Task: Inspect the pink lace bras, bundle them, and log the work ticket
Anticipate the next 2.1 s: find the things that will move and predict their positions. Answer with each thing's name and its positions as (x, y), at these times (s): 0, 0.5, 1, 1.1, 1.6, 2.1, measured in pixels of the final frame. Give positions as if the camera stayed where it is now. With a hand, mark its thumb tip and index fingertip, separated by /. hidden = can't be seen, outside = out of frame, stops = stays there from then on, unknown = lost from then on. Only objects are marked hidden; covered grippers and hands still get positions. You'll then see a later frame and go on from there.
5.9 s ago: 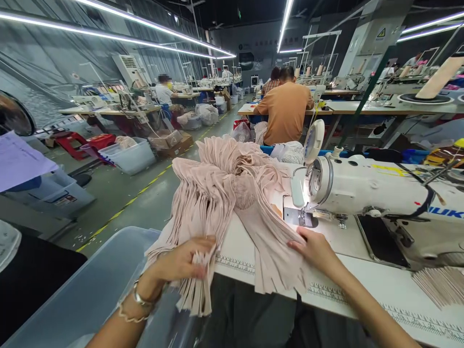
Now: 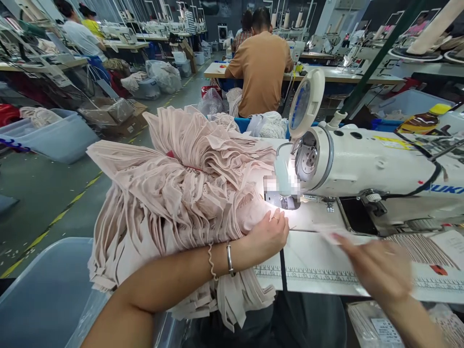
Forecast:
small pink fabric piece: (328, 234) (294, 220) (299, 217) (301, 217) (294, 219) (292, 219)
left hand: (280, 229)/(287, 218) (278, 230)/(284, 217) (268, 218)/(277, 207) (271, 220)/(282, 211) (279, 226)/(286, 216) (280, 228)/(291, 219)
right hand: (337, 243)/(325, 236) (303, 215)/(295, 213) (297, 234)/(284, 233) (302, 237)/(296, 237) (301, 215)/(302, 222) (295, 210)/(296, 216)

